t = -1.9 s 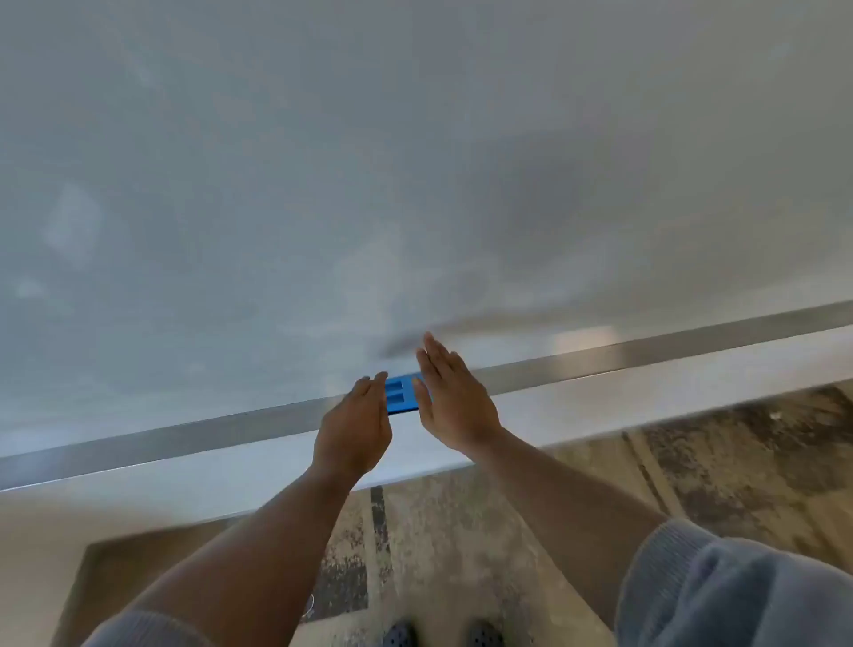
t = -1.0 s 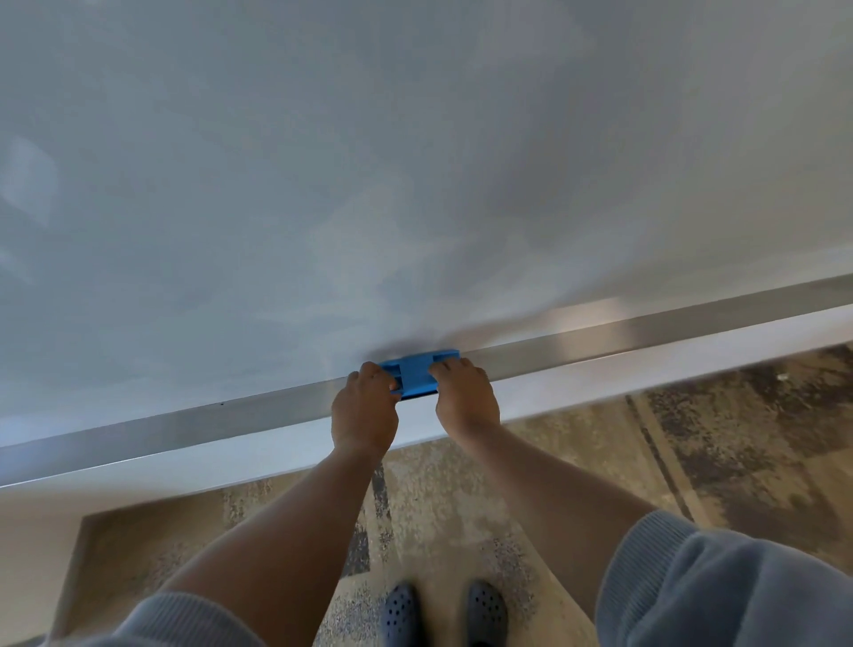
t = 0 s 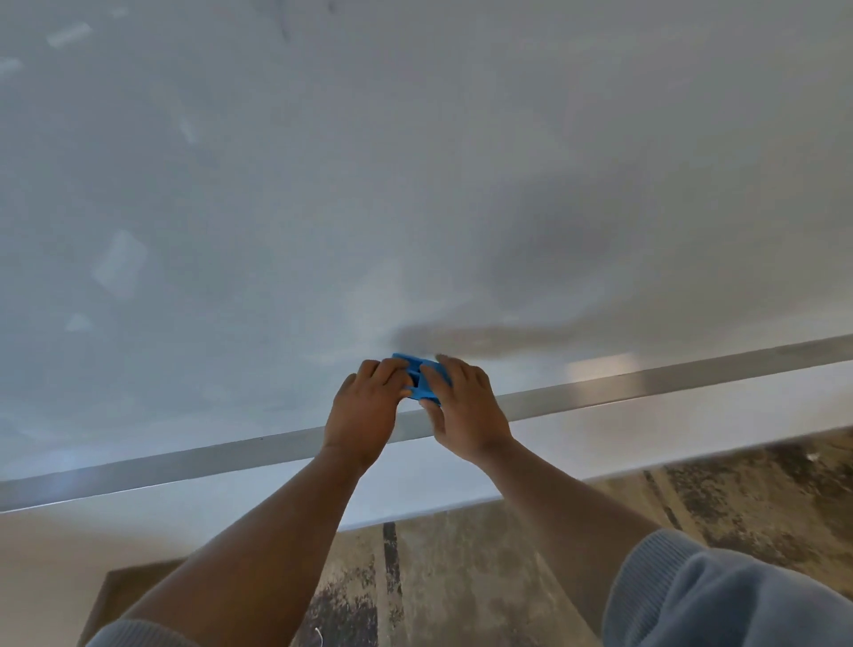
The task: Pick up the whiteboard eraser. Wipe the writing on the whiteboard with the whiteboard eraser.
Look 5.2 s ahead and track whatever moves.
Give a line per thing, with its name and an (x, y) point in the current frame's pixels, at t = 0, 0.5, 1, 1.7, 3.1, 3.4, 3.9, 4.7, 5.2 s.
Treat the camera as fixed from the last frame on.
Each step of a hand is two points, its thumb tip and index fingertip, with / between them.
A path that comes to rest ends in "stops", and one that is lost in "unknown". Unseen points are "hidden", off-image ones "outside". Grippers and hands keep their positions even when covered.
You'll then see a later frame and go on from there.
blue whiteboard eraser: (425, 379) (406, 289) outside hidden hidden hidden hidden hidden hidden
left hand: (390, 403)/(403, 385) (362, 307)/(370, 283) outside unknown
right hand: (422, 404)/(428, 370) (390, 318)/(399, 270) (309, 60)/outside unknown

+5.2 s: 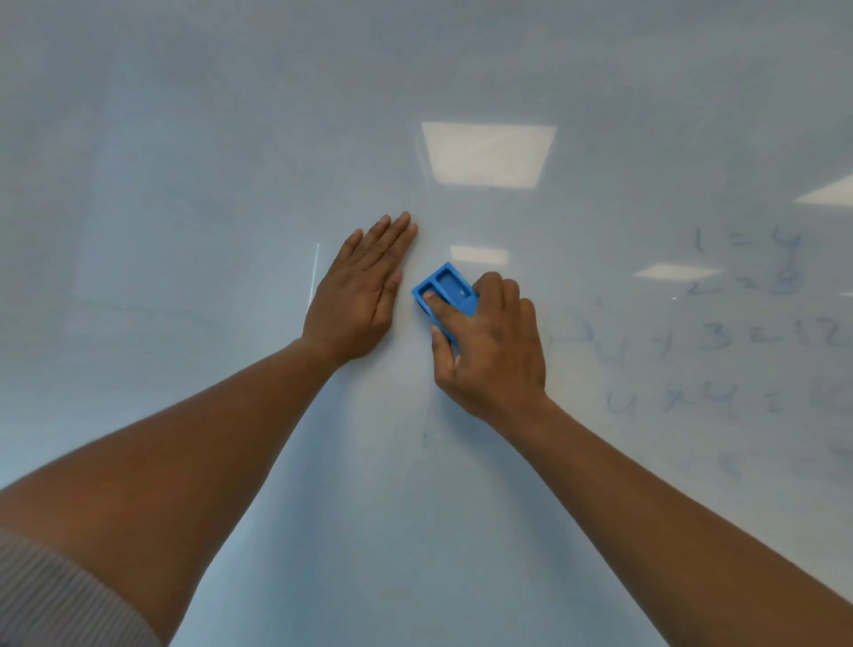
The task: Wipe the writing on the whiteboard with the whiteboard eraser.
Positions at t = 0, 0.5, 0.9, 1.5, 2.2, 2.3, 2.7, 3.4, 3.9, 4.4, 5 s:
blue whiteboard eraser: (458, 311) (430, 353) (415, 351) (405, 379) (427, 416) (445, 424) (502, 352) (464, 434) (522, 353) (610, 302) (650, 296)
left hand: (391, 268)/(406, 226) (356, 308)/(368, 264) (352, 313)/(361, 269) (351, 320)/(357, 275) (347, 320)/(355, 276) (348, 321)/(356, 277) (357, 323)/(357, 276) (395, 300)/(388, 252) (438, 293)/(434, 246) (464, 291)/(463, 244) (533, 266)/(532, 217)
right hand: (441, 328)/(441, 293) (421, 374)/(411, 336) (401, 370)/(396, 333) (392, 400)/(385, 359) (414, 438)/(401, 397) (435, 443)/(421, 404) (475, 369)/(476, 331) (456, 453)/(435, 414) (500, 371)/(495, 329) (578, 313)/(582, 276) (622, 302)/(627, 266)

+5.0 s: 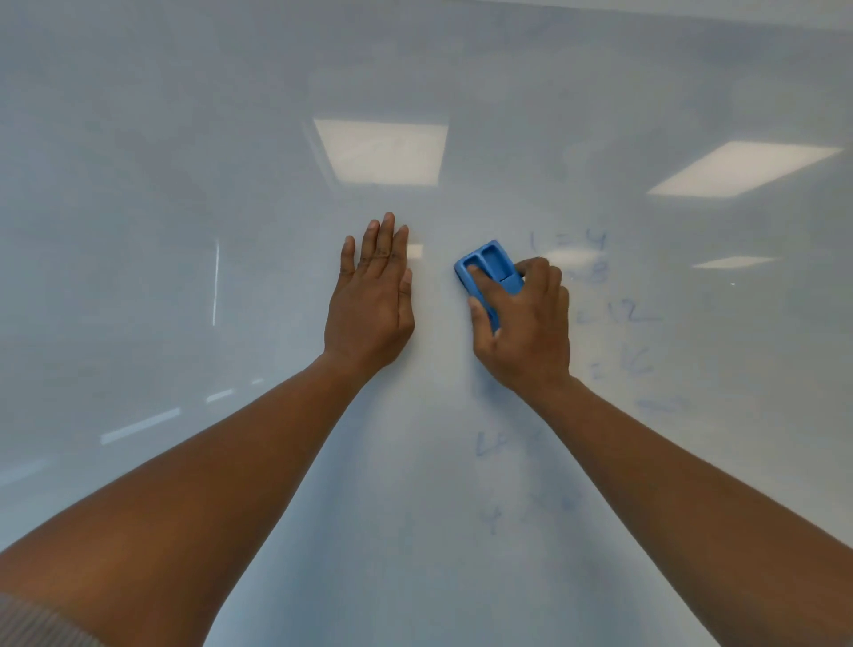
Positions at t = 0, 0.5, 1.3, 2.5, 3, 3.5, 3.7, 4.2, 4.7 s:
blue whiteboard eraser: (501, 289) (586, 259) (559, 287) (566, 208) (596, 196) (591, 261) (668, 278) (573, 330) (519, 359)
left hand: (401, 270)/(397, 224) (455, 265)/(451, 222) (458, 268)/(452, 223) (457, 274)/(448, 230) (456, 273)/(447, 230) (464, 270)/(448, 226) (466, 279)/(453, 235) (458, 295)/(452, 249) (455, 292)/(448, 246)
right hand: (479, 297)/(482, 264) (557, 258)/(570, 233) (537, 296)/(542, 264) (536, 215)/(547, 187) (574, 200)/(588, 172) (568, 270)/(571, 240) (641, 282)/(650, 258) (553, 341)/(551, 308) (497, 375)/(492, 337)

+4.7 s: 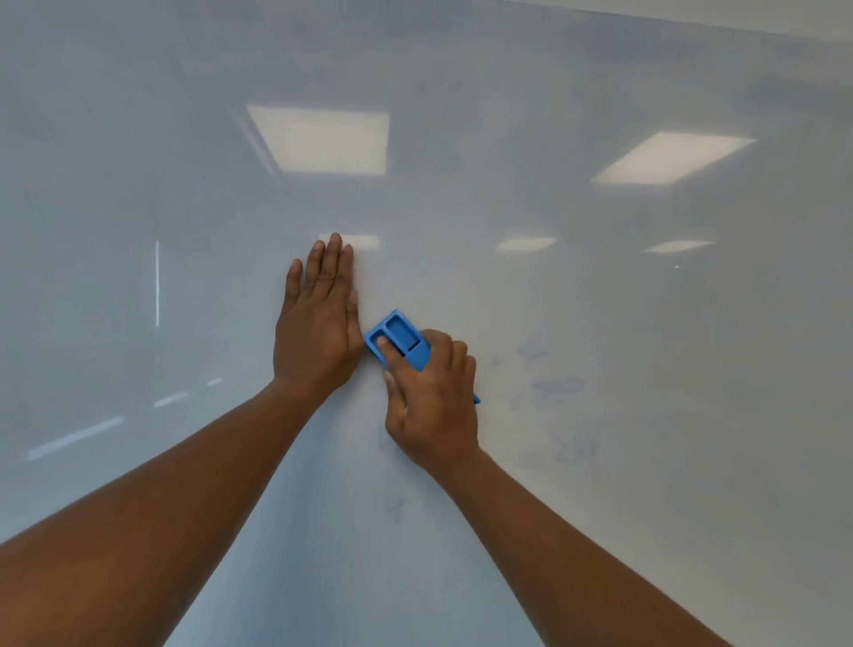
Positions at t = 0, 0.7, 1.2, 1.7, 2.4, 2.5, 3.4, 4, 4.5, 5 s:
blue whiteboard eraser: (414, 356) (408, 413) (410, 396) (461, 376) (447, 389) (440, 395) (422, 500) (488, 441) (591, 430) (575, 487)
left hand: (347, 292)/(340, 246) (331, 326)/(329, 280) (324, 340)/(321, 294) (341, 341)/(335, 295) (329, 351)/(331, 304) (331, 350)/(333, 304) (357, 373)/(348, 328) (387, 380)/(382, 333) (415, 368)/(410, 323) (415, 370)/(408, 324)
right hand: (393, 374)/(387, 336) (392, 436)/(378, 399) (390, 415)/(381, 377) (438, 394)/(434, 361) (426, 410)/(421, 376) (417, 415)/(413, 379) (408, 518)/(389, 484) (464, 453)/(462, 422) (565, 426)/(572, 401) (548, 484)/(555, 454)

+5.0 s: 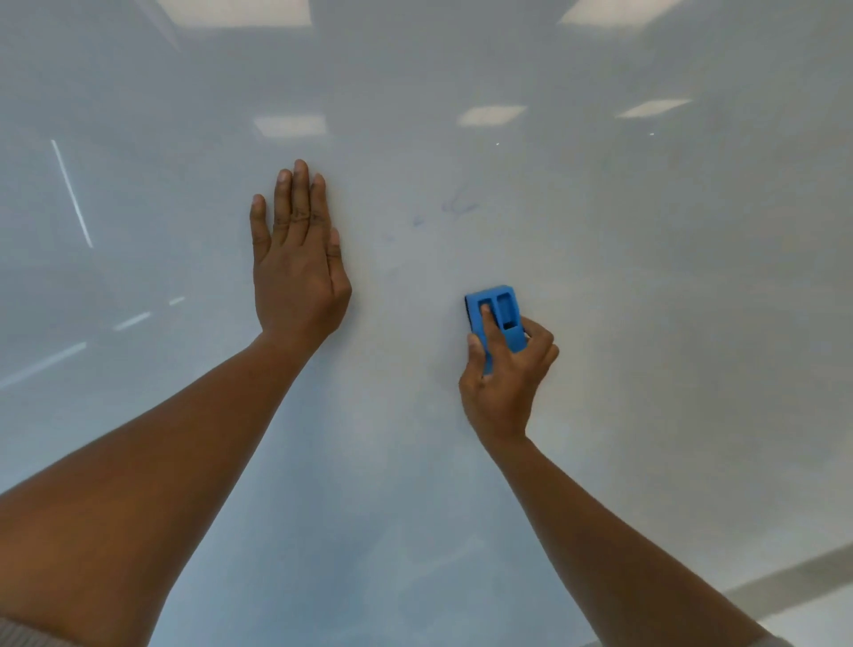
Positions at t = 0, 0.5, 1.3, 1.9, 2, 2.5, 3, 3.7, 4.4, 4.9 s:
blue whiteboard eraser: (501, 335) (485, 320) (414, 252) (384, 302) (426, 304) (467, 231) (531, 320) (305, 216) (153, 244) (451, 80)
left hand: (322, 229)/(306, 175) (322, 230)/(304, 176) (327, 232)/(309, 178) (271, 224)/(248, 170) (272, 225)/(252, 171) (333, 228)/(320, 175) (342, 243)/(329, 191) (144, 255)/(114, 198) (28, 271)/outside (186, 209)/(154, 151)
right hand: (476, 335)/(483, 307) (459, 331)/(461, 298) (387, 269)/(382, 230) (365, 321)/(346, 285) (406, 323)/(392, 291) (441, 246)/(442, 211) (507, 317)/(515, 294) (280, 238)/(273, 198) (155, 269)/(115, 225) (423, 79)/(447, 42)

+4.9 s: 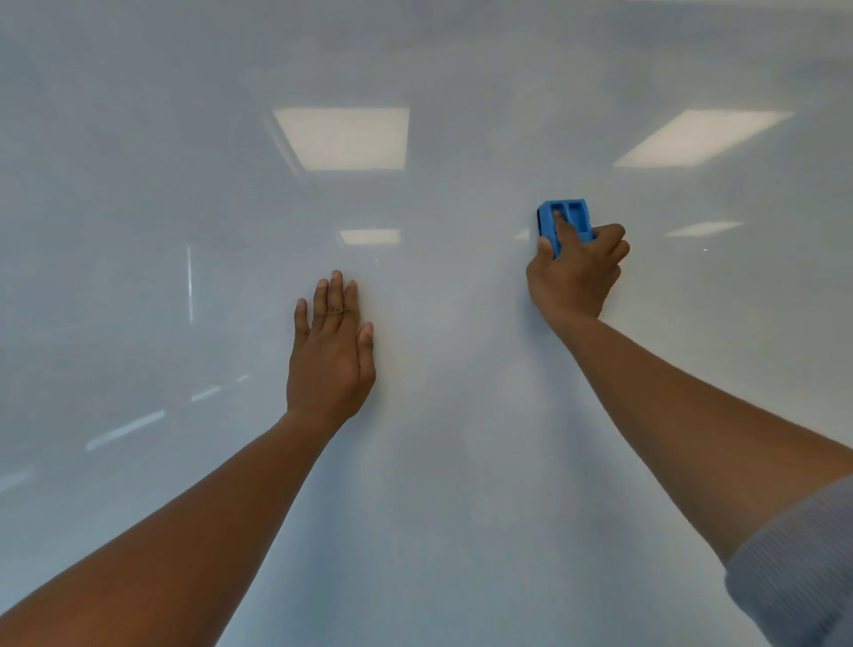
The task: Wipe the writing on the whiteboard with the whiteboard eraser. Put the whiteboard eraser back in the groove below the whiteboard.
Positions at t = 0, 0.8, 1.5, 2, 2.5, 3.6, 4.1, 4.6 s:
blue whiteboard eraser: (569, 240) (492, 229) (414, 499) outside outside outside stops
left hand: (361, 327)/(344, 284) (362, 322)/(349, 279) (372, 503)/(381, 455) outside/(419, 602) outside outside outside outside
right hand: (548, 239)/(567, 214) (464, 242)/(475, 215) (400, 518)/(379, 498) outside/(434, 645) outside outside outside outside

